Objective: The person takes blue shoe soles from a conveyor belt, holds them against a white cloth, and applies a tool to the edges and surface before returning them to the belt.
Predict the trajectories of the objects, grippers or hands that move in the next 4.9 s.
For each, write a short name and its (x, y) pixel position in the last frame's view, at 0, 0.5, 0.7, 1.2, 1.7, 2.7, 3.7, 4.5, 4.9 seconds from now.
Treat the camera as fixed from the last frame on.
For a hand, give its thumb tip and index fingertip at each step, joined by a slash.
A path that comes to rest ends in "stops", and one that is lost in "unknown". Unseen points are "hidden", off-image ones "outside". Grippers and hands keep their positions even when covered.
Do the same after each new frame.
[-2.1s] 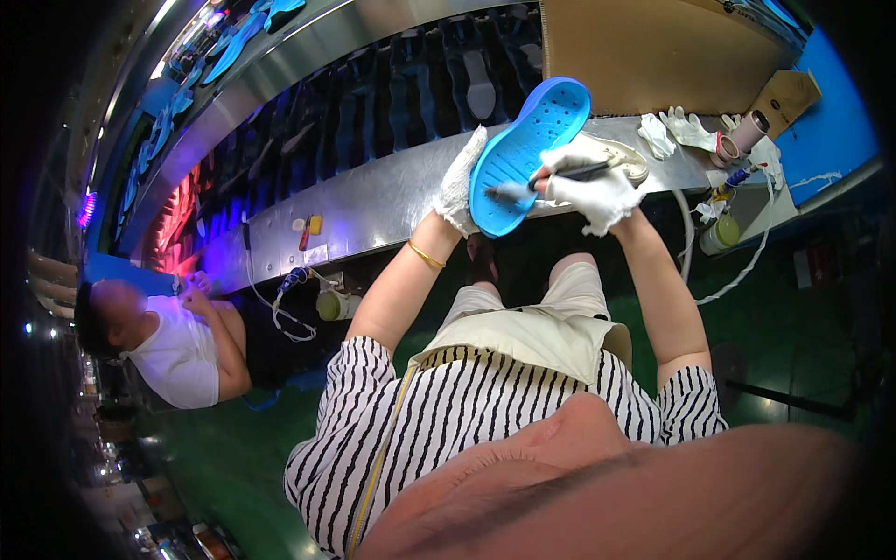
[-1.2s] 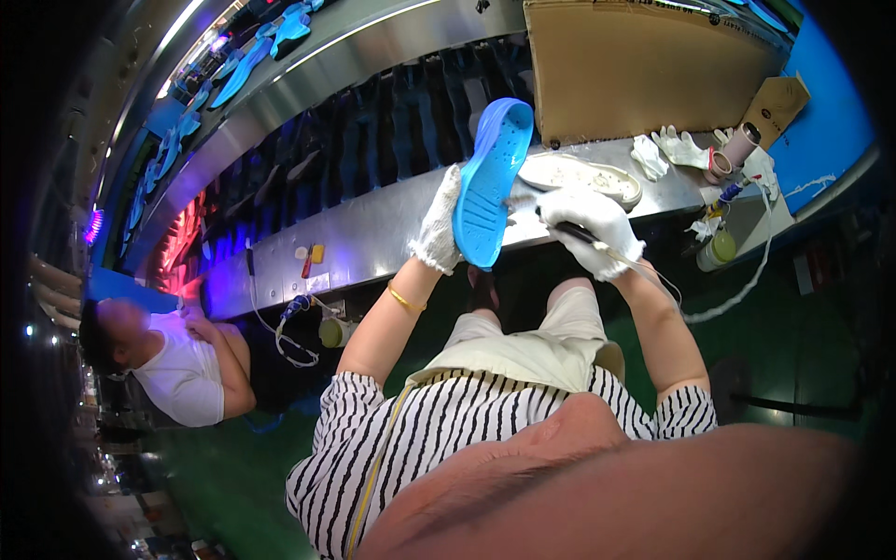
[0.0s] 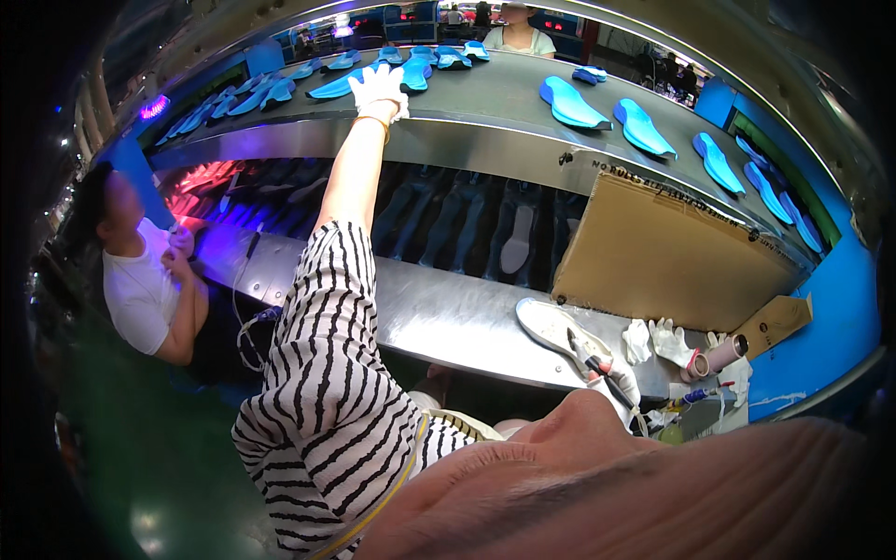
glue brush with hose: (596, 368) (581, 347) (577, 344) (558, 338) (563, 352) (571, 385) (556, 370) (554, 355) (545, 360)
left hand: (399, 98)/(400, 73) (352, 99)/(358, 73) (310, 92)/(311, 72) (324, 132)/(313, 109) (408, 313)/(401, 295) (407, 332)/(407, 308) (351, 106)/(336, 80) (322, 106)/(317, 99) (310, 92)/(307, 87)
right hand: (589, 375)/(602, 366) (578, 355)/(590, 345) (573, 351)/(584, 343) (555, 347)/(563, 338) (563, 363)/(570, 352) (572, 389)/(578, 380) (549, 378)/(560, 370) (547, 365)/(558, 354) (540, 371)/(547, 361)

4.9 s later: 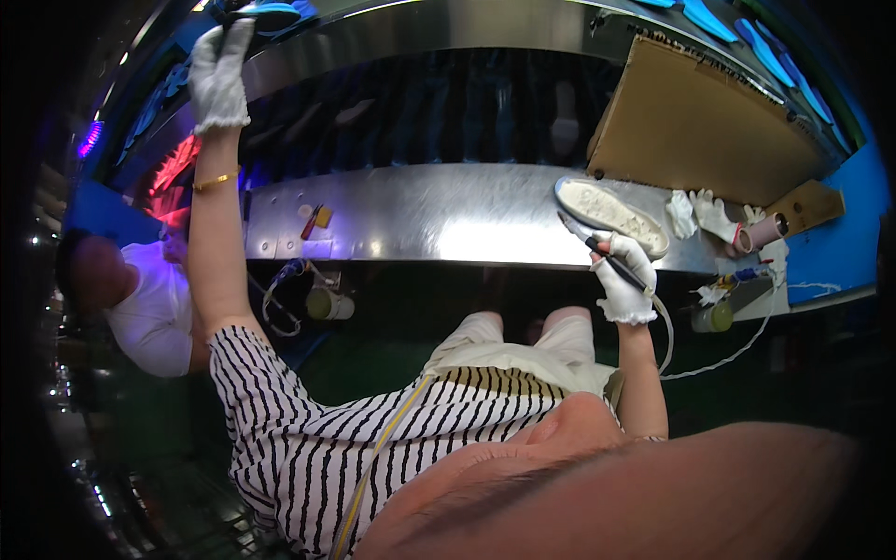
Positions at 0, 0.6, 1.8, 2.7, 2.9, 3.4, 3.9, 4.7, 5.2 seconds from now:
blue shoe sole: (266, 17) (476, 297) (511, 296) (505, 291) (501, 292) (497, 290) (499, 290) (518, 287) (512, 279)
glue brush with hose: (599, 248) (602, 280) (559, 277) (562, 284) (555, 284) (545, 283) (542, 290) (556, 262) (538, 289)
left hand: (244, 24)/(238, 22) (444, 217)/(512, 233) (462, 234)/(517, 231) (443, 238)/(504, 227) (440, 238)/(515, 230) (433, 245)/(510, 234) (441, 247)/(509, 239) (471, 243)/(519, 229) (464, 219)/(532, 223)
right hand: (595, 260)/(602, 249) (597, 288)/(606, 279) (557, 285)/(564, 272) (567, 289)/(573, 274) (559, 291)/(563, 279) (550, 290)/(555, 279) (548, 294)/(554, 280) (558, 263)/(567, 240) (530, 293)/(537, 275)

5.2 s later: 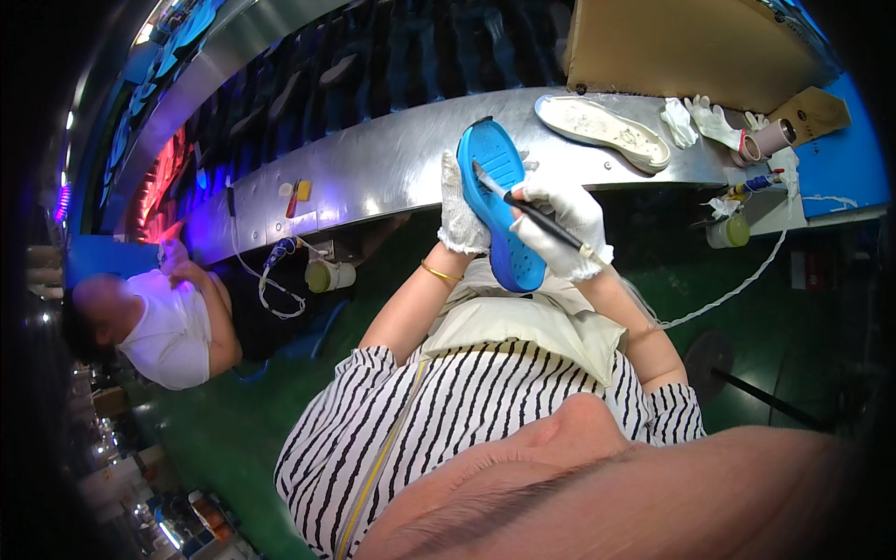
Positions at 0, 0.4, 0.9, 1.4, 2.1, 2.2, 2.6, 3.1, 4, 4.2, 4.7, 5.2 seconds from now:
blue shoe sole: (500, 206) (495, 212) (489, 164) (429, 119) (494, 130) (492, 135) (494, 144) (428, 114) (504, 178) (494, 169) (484, 140) (483, 111)
glue brush with hose: (526, 210) (533, 232) (555, 200) (523, 210) (529, 202) (533, 207) (551, 184) (569, 147) (542, 194) (544, 182) (554, 163) (528, 208)
left hand: (435, 150)/(512, 144) (436, 152)/(522, 162) (428, 156)/(522, 149) (370, 136)/(463, 86) (478, 88)/(516, 114) (488, 91)/(515, 117) (505, 97)/(515, 115) (365, 70)/(441, 62) (462, 142)/(521, 139) (447, 136)/(518, 134) (420, 145)/(492, 121) (419, 134)/(497, 107)
right hand: (518, 215)/(523, 194) (533, 239)/(534, 224) (543, 207)/(549, 202) (520, 206)/(524, 198) (524, 213)/(522, 203) (523, 220)/(520, 208) (539, 196)/(534, 182) (565, 162)/(569, 144) (526, 199)/(527, 182) (534, 190)/(532, 181) (549, 170)/(551, 160) (520, 216)/(519, 203)

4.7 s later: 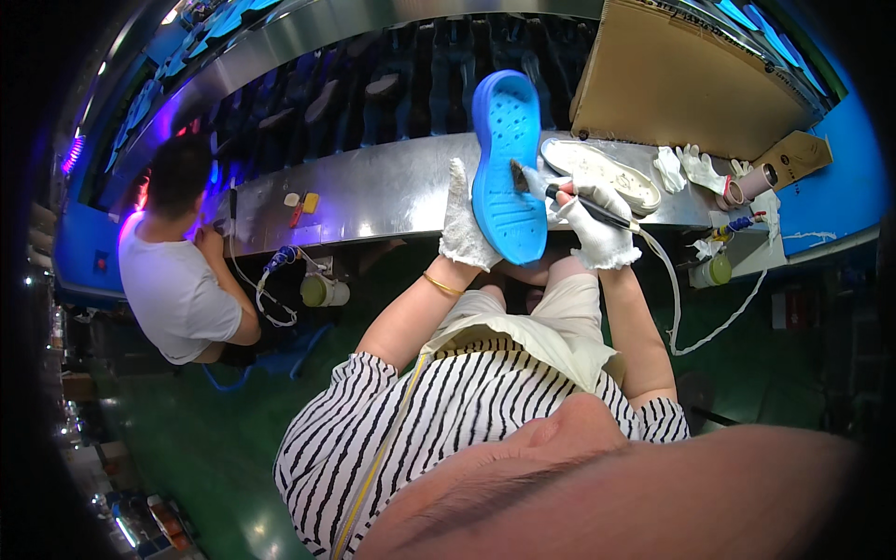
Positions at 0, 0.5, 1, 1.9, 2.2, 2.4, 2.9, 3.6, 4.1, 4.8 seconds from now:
blue shoe sole: (508, 168) (502, 140) (504, 136) (549, 184) (544, 184) (543, 181) (523, 164) outside stops
glue brush with hose: (566, 196) (542, 233) (555, 224) (568, 216) (586, 214) (588, 189) (600, 174) (632, 184) (608, 169) (601, 157)
left hand: (445, 167)/(513, 153) (446, 156)/(518, 141) (447, 147)/(507, 134) (541, 143)/(562, 173) (535, 145)/(564, 175) (526, 144)/(566, 167) (496, 136)/(535, 149) outside outside (256, 9)/outside
right hand: (561, 202)/(563, 193) (533, 239)/(534, 227) (552, 232)/(549, 223) (570, 232)/(569, 220) (583, 228)/(584, 216) (587, 194)/(587, 184) (600, 185)/(603, 177) (633, 198)/(644, 185) (612, 182)/(621, 171) (603, 163)/(610, 154)

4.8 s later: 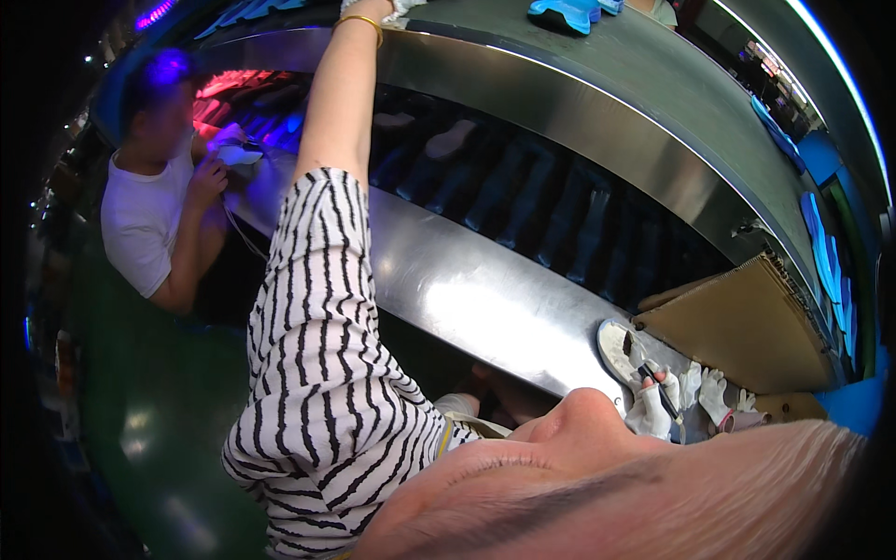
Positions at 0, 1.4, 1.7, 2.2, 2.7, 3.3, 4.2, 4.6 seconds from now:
blue shoe sole: hidden (541, 380) (547, 407) (577, 407) (562, 393) (569, 393) (590, 336) (619, 366)
glue brush with hose: (650, 375) (635, 409) (620, 415) (608, 400) (590, 410) (584, 425) (601, 411) (600, 411)
left hand: outside (591, 291)/(557, 318) (552, 349)/(593, 378) (571, 360)/(602, 364) (560, 342)/(591, 354) (556, 369)/(586, 385) (553, 329)/(621, 324) (616, 360)/(626, 353)
right hand: (647, 382)/(658, 377) (628, 413)/(637, 410) (615, 416)/(627, 407) (598, 405)/(611, 395) (580, 415)/(591, 404) (582, 426)/(588, 422) (593, 416)/(599, 410) (592, 422)/(597, 415)

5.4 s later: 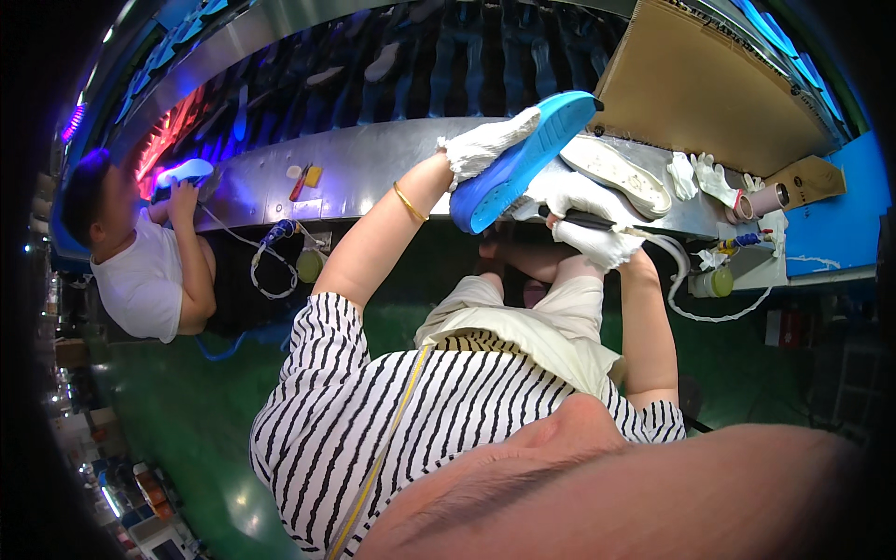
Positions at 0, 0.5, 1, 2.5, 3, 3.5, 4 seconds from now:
blue shoe sole: (522, 162) (485, 202) (524, 221) (511, 130) (517, 126) (551, 147) (558, 191)
glue brush with hose: (574, 218) (570, 212) (575, 220) (537, 241) (550, 229) (545, 231) (564, 223)
left hand: (533, 110)/(543, 133) (458, 149)/(515, 167) (499, 175)/(540, 180) (448, 145)/(515, 139) (449, 126)/(510, 127) (501, 114)/(548, 139) (547, 150)/(563, 177)
right hand: (565, 226)/(564, 216) (564, 216)/(570, 201) (562, 223)/(567, 207) (531, 242)/(534, 232) (539, 240)/(540, 231) (541, 239)/(540, 226) (557, 238)/(552, 223)

